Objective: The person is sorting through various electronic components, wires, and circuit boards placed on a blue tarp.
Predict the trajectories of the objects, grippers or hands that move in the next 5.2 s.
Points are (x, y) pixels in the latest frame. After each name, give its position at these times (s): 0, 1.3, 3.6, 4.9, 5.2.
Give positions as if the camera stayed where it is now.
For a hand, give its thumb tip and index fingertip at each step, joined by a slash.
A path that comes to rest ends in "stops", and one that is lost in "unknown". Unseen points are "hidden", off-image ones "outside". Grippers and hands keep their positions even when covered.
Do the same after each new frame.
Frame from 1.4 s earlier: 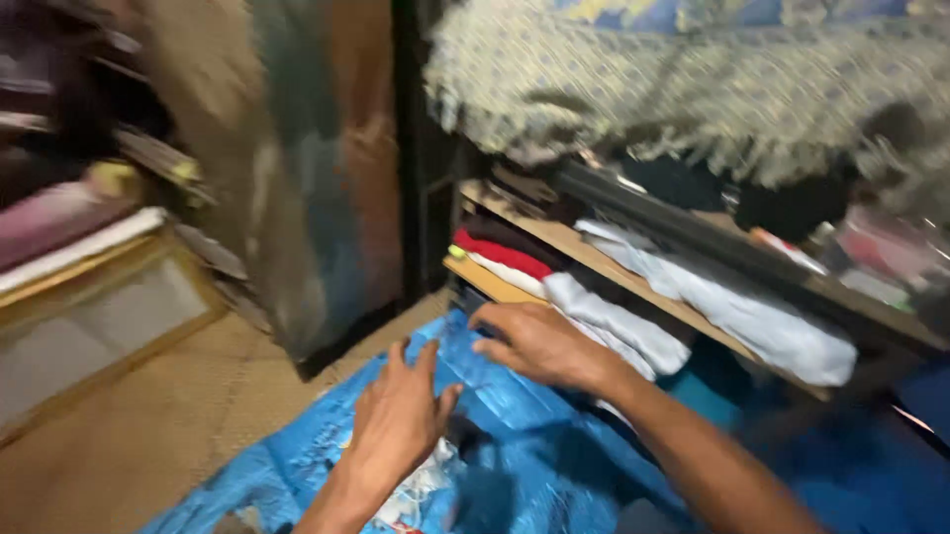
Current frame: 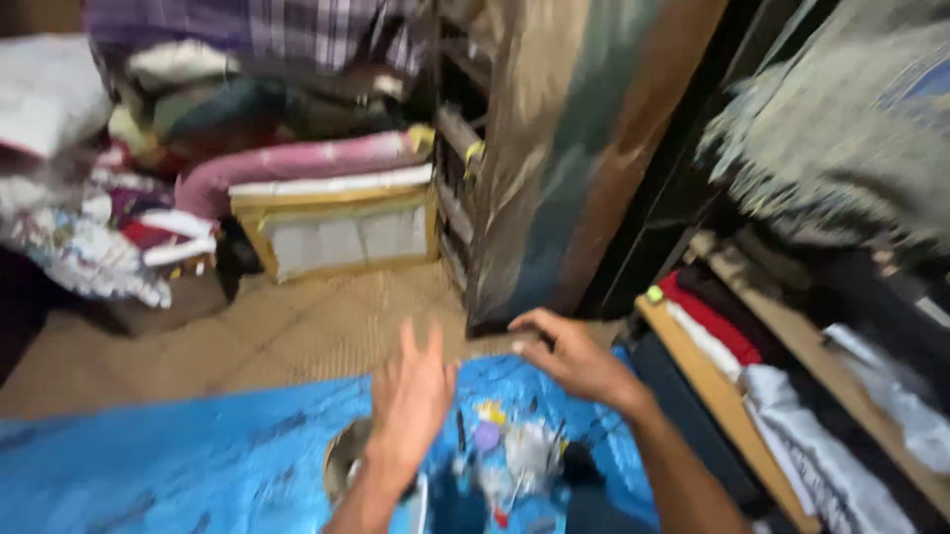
left hand: (452, 366)/(433, 315) (415, 425)/(414, 368) unknown
right hand: (520, 344)/(517, 326) (536, 429)/(540, 409) outside (514, 480)/(521, 443) (500, 448)/(505, 444)

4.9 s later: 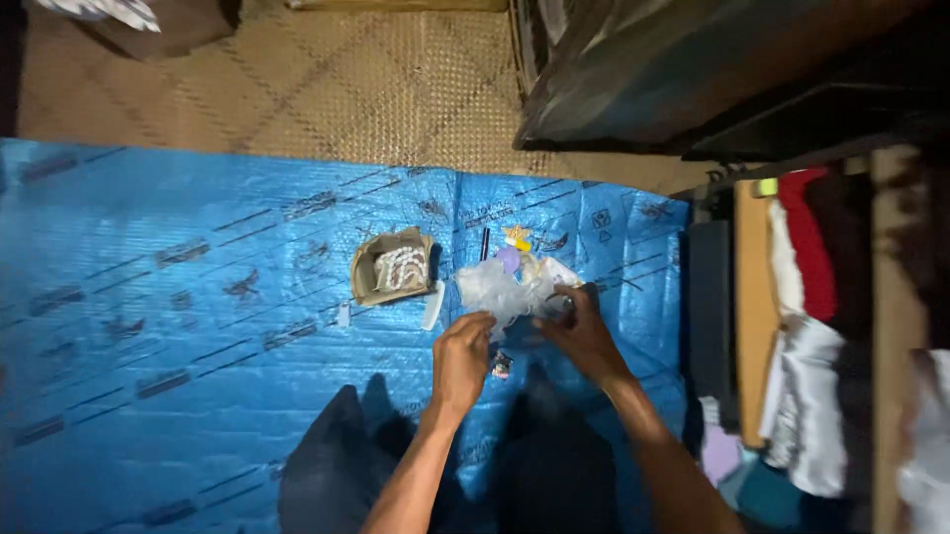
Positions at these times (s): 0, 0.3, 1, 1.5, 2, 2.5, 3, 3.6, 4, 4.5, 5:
clear plastic bag: (497, 294) (508, 274) (499, 285) (505, 287) (493, 295) (496, 346) (504, 356) (503, 349) (514, 346) stops
short white plastic tube fitting: (485, 279) (485, 279) (485, 279) (485, 279) (485, 279) (485, 279) (485, 279) (504, 288) (530, 293) (542, 294) (544, 294)
left hand: (483, 329)/(492, 318) (471, 287)/(474, 276) (476, 296)/(476, 292) (486, 305)/(487, 302) (481, 311)/(484, 307) (460, 320)/(462, 320) (469, 342)/(469, 342) (467, 335)/(469, 336) (480, 328)/(480, 328) (486, 322)/(486, 324) (480, 322)/(478, 320)
right hand: (537, 320)/(555, 291) (540, 269)/(546, 266) (538, 296)/(535, 271) (521, 302)/(522, 286) (513, 312)/(510, 289) (515, 339)/(511, 319) (495, 274)/(495, 258) (515, 281)/(503, 272) (545, 279)/(540, 286) (558, 281)/(548, 286) (557, 292)/(552, 268)

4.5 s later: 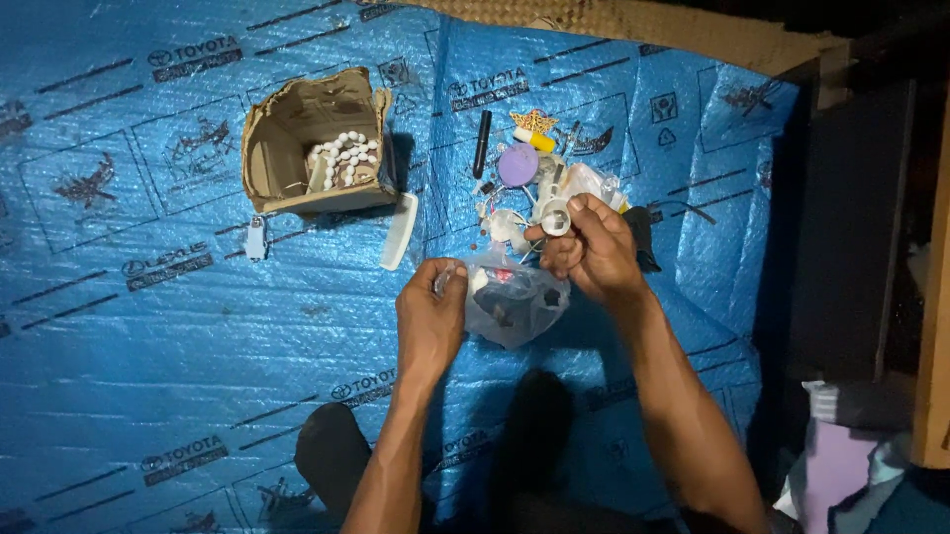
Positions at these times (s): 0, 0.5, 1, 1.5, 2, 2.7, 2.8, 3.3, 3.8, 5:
clear plastic bag: (512, 301) (507, 301) (509, 301) (421, 295) (421, 295) (497, 314) (495, 312) (499, 315) (507, 310) (477, 325)
short white plastic tube fitting: (555, 221) (558, 220) (562, 217) (530, 260) (471, 251) (356, 166) stops
round purple compact: (518, 165) (518, 165) (518, 165) (518, 165) (518, 165) (513, 175) (516, 174) (569, 161) (571, 247) hidden
left hand: (460, 268)/(461, 271) (450, 267)/(448, 265) (458, 273)/(438, 258) (518, 286)/(513, 271) (455, 298)/(457, 254) (448, 309)/(413, 273) (448, 305)/(412, 271) (438, 287)/(430, 277) (445, 285)/(440, 276) (421, 337)/(422, 335)
right hand: (579, 203)/(562, 212) (579, 218)/(572, 178) (577, 210)/(568, 210) (535, 257)/(532, 249) (465, 270)/(470, 250) (527, 162)/(520, 135) (530, 200)/(519, 162) (583, 163)/(578, 157) (586, 242)/(590, 231) (578, 199)/(568, 181)

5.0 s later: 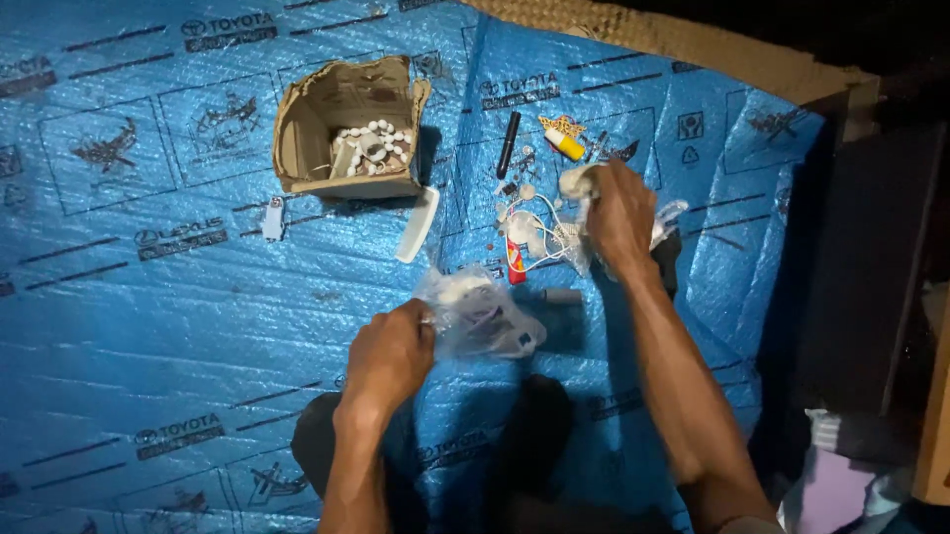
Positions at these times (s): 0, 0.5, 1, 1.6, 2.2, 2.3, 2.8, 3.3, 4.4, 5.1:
clear plastic bag: (482, 316) (482, 312) (488, 311) (472, 308) (472, 308) (472, 308) (472, 308) (472, 308) (472, 298) (497, 310)
white comb: (417, 224) (417, 224) (417, 224) (424, 218) (382, 127) (373, 120) stops
small pale blue flat piece: (273, 218) (273, 218) (273, 218) (273, 218) (273, 218) (273, 218) (272, 205) (305, 229) (272, 219) (272, 219)
small gray cylinder: (561, 297) (561, 297) (561, 297) (561, 297) (561, 297) (561, 297) (561, 297) (561, 297) (546, 221) (435, 220)
crumpled beige scrap: (577, 182) (599, 172) stops
left hand: (427, 323)/(427, 322) (422, 290)/(423, 285) (432, 301)/(432, 290) (422, 250)/(400, 218) (326, 165)/(322, 160) (303, 118)/(299, 80) (290, 222)/(259, 216) (306, 240)/(299, 237) (423, 285)/(416, 267) (442, 249)/(402, 178)
right hand: (593, 197)/(585, 179) (526, 199)/(533, 192) (477, 96)/(471, 85) (484, 218)/(473, 215) (505, 202)/(491, 197) (501, 210)/(485, 208) (499, 222)/(485, 220) (564, 207)/(554, 199) (551, 234)/(550, 194) (451, 236)/(448, 177)

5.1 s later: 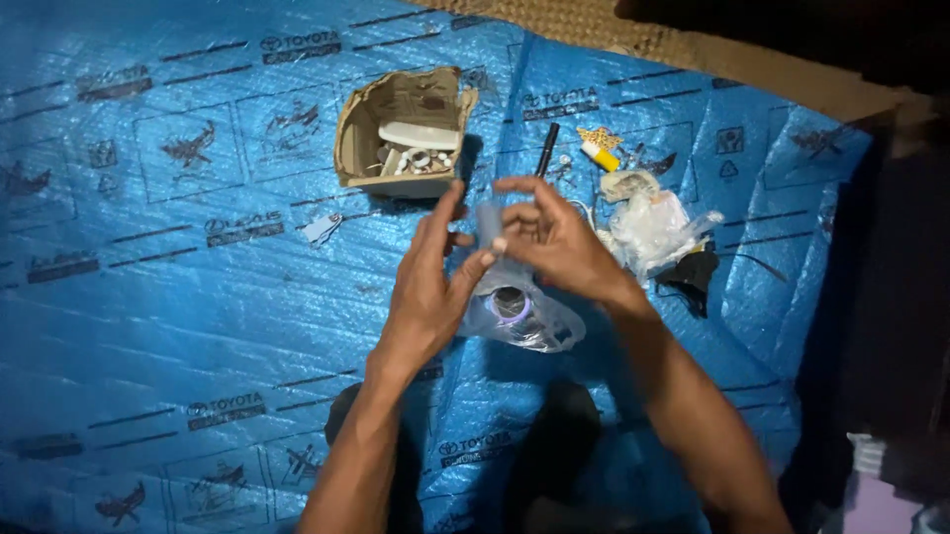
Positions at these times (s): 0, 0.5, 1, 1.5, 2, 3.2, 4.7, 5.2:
small gray cylinder: (490, 227) (594, 257) (811, 360) (813, 495) (813, 496) hidden hidden hidden
white plastic-wrapped packet: (653, 230) (653, 230) (653, 230) (653, 230) (653, 230) (653, 230) (668, 209) (702, 177)
left hand: (493, 255)/(457, 189) (587, 268)/(578, 244) (757, 343)/(776, 293) (763, 376)/(778, 336) (755, 378)/(769, 341) (746, 409)/(775, 379) (505, 241)/(491, 211) (481, 226)/(463, 192)
right hand: (497, 244)/(495, 189) (586, 284)/(595, 248) (802, 381)/(826, 364) (802, 498)/(834, 501) (814, 507)/(830, 507) (783, 484)/(836, 482) (682, 216)/(689, 203) (729, 163)/(721, 136)

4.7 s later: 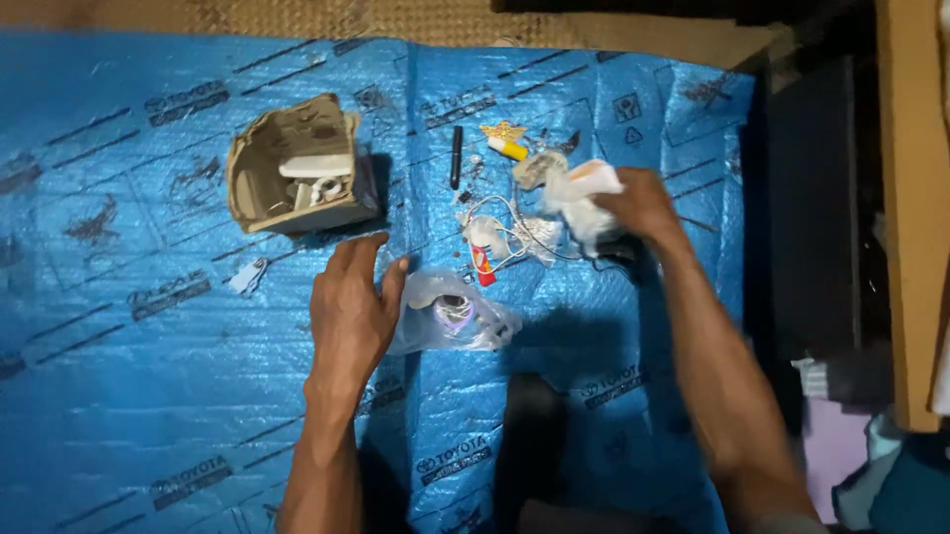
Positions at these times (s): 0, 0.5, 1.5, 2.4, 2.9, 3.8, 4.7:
clear plastic bag: (453, 314) (453, 314) (464, 314) (500, 313) stops
round purple compact: (454, 311) (454, 311) (459, 311) (474, 303) hidden hidden hidden
white plastic-wrapped packet: (583, 197) (588, 165) hidden (635, 187) stops
yellow tube with white cap: (508, 147) (508, 147) (508, 147) (561, 132) (696, 126) hidden hidden
left hand: (403, 265)/(384, 238) (374, 255)/(349, 226) (431, 287)/(402, 247) (461, 286)/(438, 245) (515, 263)/(498, 220) (565, 182)/(559, 129) (485, 219)/(463, 171)
right hand: (595, 202)/(601, 188) (603, 148)/(594, 124) (587, 158)/(595, 132) (554, 141)/(566, 124) (683, 129)/(693, 128) (712, 10)/(719, 18) (648, 116)/(668, 92)

